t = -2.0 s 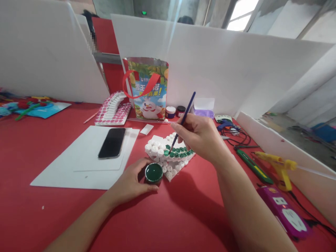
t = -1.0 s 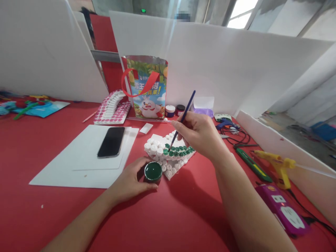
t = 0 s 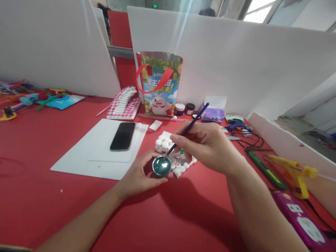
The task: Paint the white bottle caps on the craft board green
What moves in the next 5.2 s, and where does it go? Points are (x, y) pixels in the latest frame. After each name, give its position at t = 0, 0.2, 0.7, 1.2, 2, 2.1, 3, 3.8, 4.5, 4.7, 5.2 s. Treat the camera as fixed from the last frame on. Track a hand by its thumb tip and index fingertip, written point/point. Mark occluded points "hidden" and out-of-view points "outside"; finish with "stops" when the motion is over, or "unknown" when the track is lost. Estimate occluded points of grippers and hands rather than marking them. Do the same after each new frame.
blue-handled paintbrush: (186, 132) (182, 134) (181, 135) (181, 135) (181, 135) (179, 138) (179, 138) (179, 137) (180, 137) (179, 137) (181, 134)
right hand: (172, 137)/(177, 148) (168, 139)/(176, 151) (168, 141)/(174, 152) (168, 142)/(172, 151) (168, 142)/(171, 151) (166, 144)/(169, 152) (166, 147)/(170, 157) (166, 146)/(168, 154) (166, 144)/(170, 154) (166, 145)/(169, 155) (170, 140)/(177, 152)

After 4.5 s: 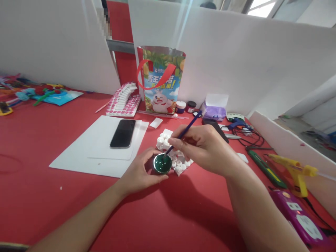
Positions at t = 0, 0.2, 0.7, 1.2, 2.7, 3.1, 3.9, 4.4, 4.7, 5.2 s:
blue-handled paintbrush: (183, 134) (181, 135) (184, 131) (182, 135) (179, 133) (184, 131) (180, 137) (188, 126) (180, 135) (181, 131)
right hand: (169, 142)/(172, 152) (168, 143)/(171, 153) (173, 138)/(180, 150) (170, 141)/(175, 151) (168, 141)/(178, 155) (171, 138)/(178, 149) (168, 142)/(181, 155) (174, 132)/(179, 142) (169, 140)/(180, 153) (168, 139)/(174, 150)

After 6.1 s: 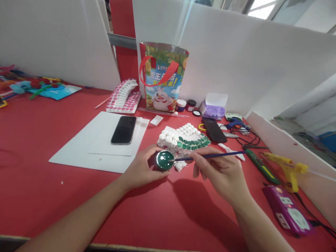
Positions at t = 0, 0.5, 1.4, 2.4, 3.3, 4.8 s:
blue-handled paintbrush: (206, 156) (219, 166) (220, 182) (220, 186) (216, 167) (218, 162)
right hand: (195, 155)/(191, 159) (209, 162)/(203, 170) (207, 178)/(196, 175) (210, 185)/(198, 182) (206, 164)/(200, 165) (222, 159)/(216, 162)

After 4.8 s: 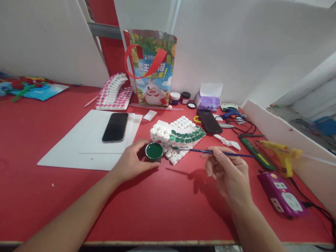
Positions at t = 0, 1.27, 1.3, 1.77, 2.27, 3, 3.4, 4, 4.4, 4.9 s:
blue-handled paintbrush: (211, 152) (210, 150) (211, 150) (218, 158) (203, 193) (168, 153) (153, 136) (157, 122) (154, 154) (122, 144)
white tissue: (211, 90) (211, 90) (211, 90) (211, 90) (211, 90) (212, 90) (226, 76) (180, 172) (157, 202) (171, 168)
left hand: (160, 162)/(154, 148) (161, 163)/(153, 141) (161, 163)/(152, 140) (158, 174)/(147, 160) (158, 225)/(188, 160) unknown
right hand: (214, 149)/(210, 152) (218, 150)/(210, 149) (218, 150)/(210, 149) (217, 158)/(210, 153) (203, 195)/(184, 183) (215, 88)/(217, 88) (233, 71)/(237, 66) (178, 192)/(169, 173) (167, 221)/(152, 186) (178, 186)/(170, 159)

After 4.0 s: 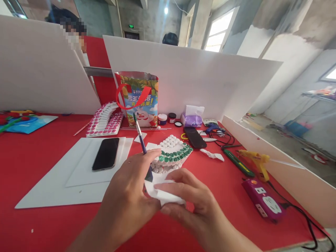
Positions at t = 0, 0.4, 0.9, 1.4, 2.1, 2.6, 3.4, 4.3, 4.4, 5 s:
blue-handled paintbrush: (144, 148) (143, 177) (113, 172) (104, 177) (111, 179) (102, 181) (108, 182) (110, 184) (111, 183) (101, 187)
white tissue: (164, 190) (145, 222) (158, 189) (150, 197) (140, 197) (142, 193) (138, 195) (121, 202) (112, 209) (120, 185)
left hand: (157, 182)/(159, 152) (150, 198)/(157, 167) (140, 183)/(131, 162) (127, 185)/(123, 167) (132, 187)/(129, 171) (124, 190)/(121, 172) (127, 189)/(125, 173) (134, 209)/(126, 185) (135, 211)/(127, 183) (128, 215)/(119, 182)
right hand: (163, 209)/(155, 194) (155, 240)/(139, 206) (168, 206)/(158, 179) (168, 203)/(150, 198) (150, 197)/(142, 194) (155, 190)/(146, 194) (152, 196)/(146, 206) (142, 206)/(128, 207) (136, 217)/(118, 217) (141, 210)/(124, 201)

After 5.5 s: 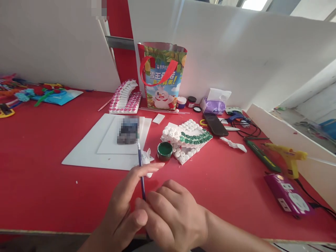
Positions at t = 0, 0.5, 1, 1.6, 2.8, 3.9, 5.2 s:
blue-handled paintbrush: (142, 178) (193, 162) (199, 151) (195, 154) (207, 149) (232, 118) (217, 130)
small jar of green paint: (165, 151) (165, 151) (165, 151) (165, 151) (165, 151) (169, 156) (178, 155)
white tissue: (147, 160) (146, 163) (155, 174) (163, 163) (156, 137) stops
left hand: (143, 216)/(157, 166) (149, 168)/(146, 157) (150, 172)/(152, 176) (164, 162)/(154, 169) (153, 154)/(154, 146) (176, 165)/(169, 152) (187, 165)/(181, 152)
right hand: (143, 220)/(135, 207) (198, 190)/(179, 176) (199, 172)/(189, 168) (198, 174)/(189, 167) (206, 169)/(199, 159) (233, 117)/(229, 116) (222, 121)/(221, 129)

